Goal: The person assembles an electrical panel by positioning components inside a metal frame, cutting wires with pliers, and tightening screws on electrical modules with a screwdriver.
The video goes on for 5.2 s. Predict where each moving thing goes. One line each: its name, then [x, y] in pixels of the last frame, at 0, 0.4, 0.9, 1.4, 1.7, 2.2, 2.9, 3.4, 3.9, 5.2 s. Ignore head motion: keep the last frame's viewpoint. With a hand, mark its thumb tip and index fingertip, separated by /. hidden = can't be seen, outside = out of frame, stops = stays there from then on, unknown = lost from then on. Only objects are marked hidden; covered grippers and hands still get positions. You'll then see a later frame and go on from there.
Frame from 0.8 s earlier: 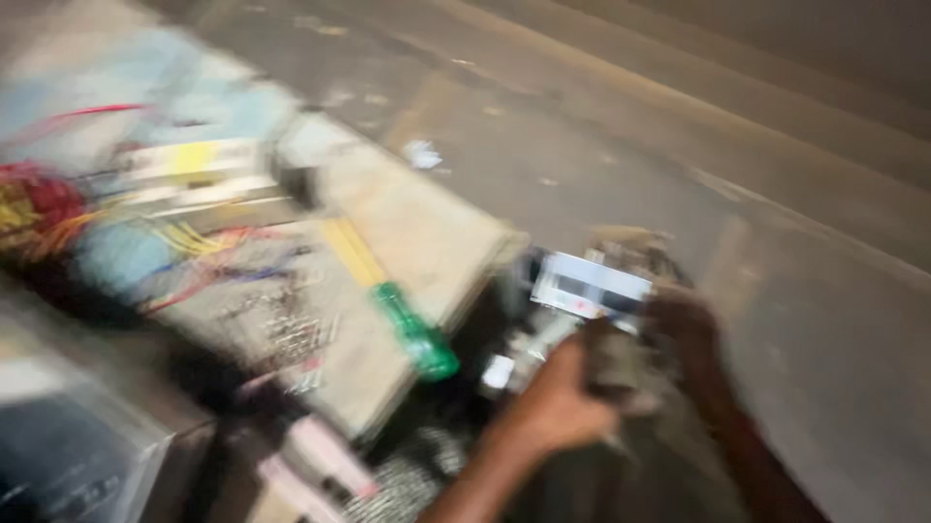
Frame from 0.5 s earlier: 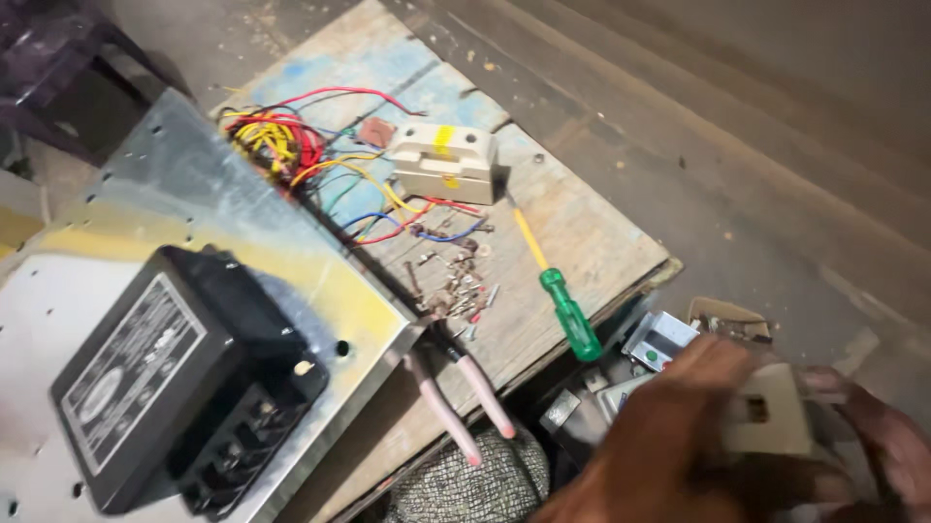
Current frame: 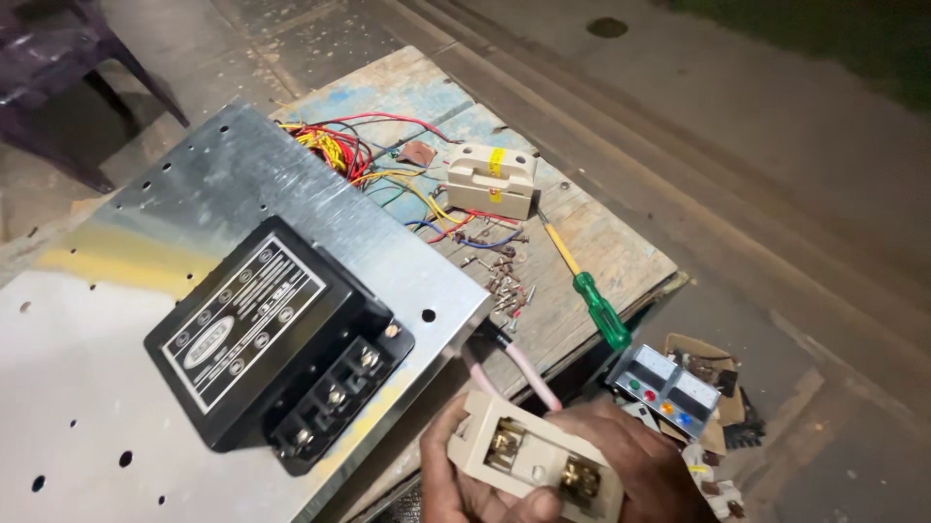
beige ceramic fuse base with brass contacts: [535, 465] [488, 446] [486, 429] [485, 430] [487, 438] [493, 438] [477, 425] [468, 429] [468, 421] [461, 519]
small metal screw: hidden hidden hidden hidden hidden hidden [529, 259] [567, 257] hidden [477, 438]
left hand: [549, 475]/[471, 390] [488, 451]/[430, 388] [480, 437]/[452, 391] [483, 436]/[458, 390] [483, 439]/[459, 392] [489, 436]/[462, 392] [468, 414]/[448, 390] [465, 415]/[449, 379] [476, 414]/[431, 375] [466, 443]/[462, 435]
right hand: [562, 480]/[556, 423] [572, 284]/[564, 278] [530, 281]/[529, 270] [536, 283]/[530, 274] [530, 290]/[523, 272] [527, 290]/[520, 274] [533, 263]/[528, 259] [581, 259]/[566, 258] [517, 281]/[509, 265] [494, 427]/[480, 434]

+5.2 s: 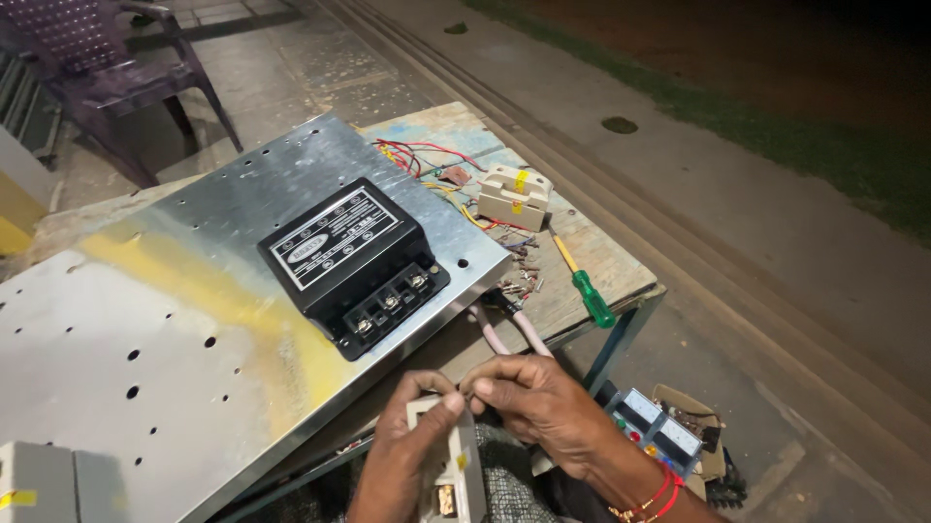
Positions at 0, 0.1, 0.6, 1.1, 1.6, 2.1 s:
beige ceramic fuse base with brass contacts: [448, 465] [448, 469] [441, 444] [487, 403] [484, 368] [459, 352]
left hand: [456, 396]/[454, 392] [463, 404]/[459, 396] [403, 375]/[425, 384] [455, 365]/[435, 357] [474, 351]/[435, 346] [487, 371]/[440, 340]
right hand: [484, 384]/[471, 392] [477, 383]/[466, 391] [500, 361]/[485, 382] [535, 362]/[519, 381] [539, 358]/[527, 371] [496, 336]/[499, 344]

